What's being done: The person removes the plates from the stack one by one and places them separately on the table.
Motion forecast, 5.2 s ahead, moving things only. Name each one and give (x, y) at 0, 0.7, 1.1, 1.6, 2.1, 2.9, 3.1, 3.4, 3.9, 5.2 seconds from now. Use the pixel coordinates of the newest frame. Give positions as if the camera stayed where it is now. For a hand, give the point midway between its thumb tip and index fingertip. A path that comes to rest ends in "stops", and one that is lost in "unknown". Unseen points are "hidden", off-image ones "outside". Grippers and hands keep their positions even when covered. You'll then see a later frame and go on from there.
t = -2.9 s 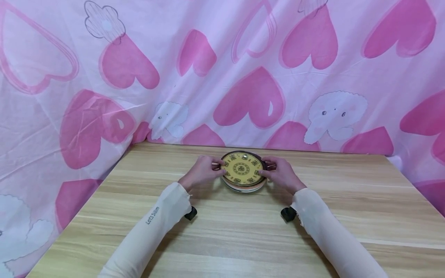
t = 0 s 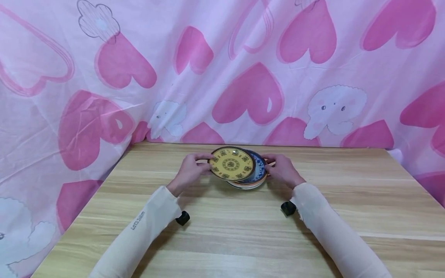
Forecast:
yellow patterned plate with brown rim: (232, 164) (220, 162) (211, 159) (201, 157) (197, 160) (197, 166) stops
left hand: (213, 162) (199, 160) (190, 158) (181, 158) (177, 160) (178, 165) (179, 165) (177, 166) stops

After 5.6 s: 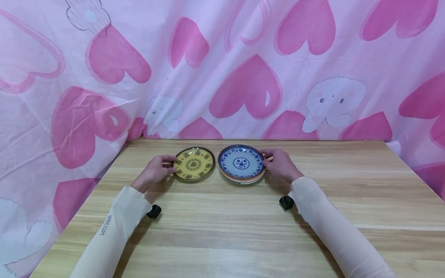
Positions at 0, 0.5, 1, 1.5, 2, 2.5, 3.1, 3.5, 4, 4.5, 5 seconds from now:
left hand: (175, 164) (174, 153) (200, 154) (214, 157) (220, 158) (222, 162) (223, 162) (222, 162) (221, 161) (219, 161) (217, 161)

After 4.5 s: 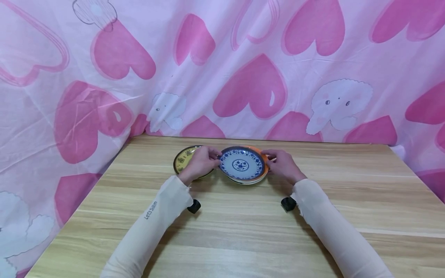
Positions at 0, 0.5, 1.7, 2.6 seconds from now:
blue and white floral plate: (241, 164) (240, 164) (230, 166) (213, 176)
left hand: (222, 160) (220, 160) (208, 161) (189, 169)

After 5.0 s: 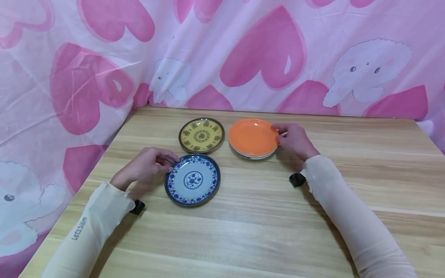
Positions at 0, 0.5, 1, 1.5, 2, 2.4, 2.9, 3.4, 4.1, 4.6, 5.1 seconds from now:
left hand: (174, 167) (172, 166) (174, 147) (190, 139) (210, 129) (217, 126) (224, 128) (228, 136) (231, 140) stops

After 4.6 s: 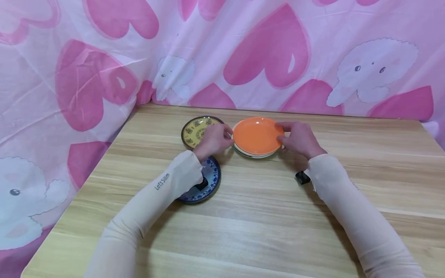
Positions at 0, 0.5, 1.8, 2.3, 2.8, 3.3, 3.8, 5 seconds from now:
orange plate: (259, 135) (263, 135) (265, 157) (262, 176) (258, 187) (253, 187) stops
right hand: (279, 132) (284, 128) (283, 147) (278, 163) (271, 173) (269, 176) (268, 176) (278, 138)

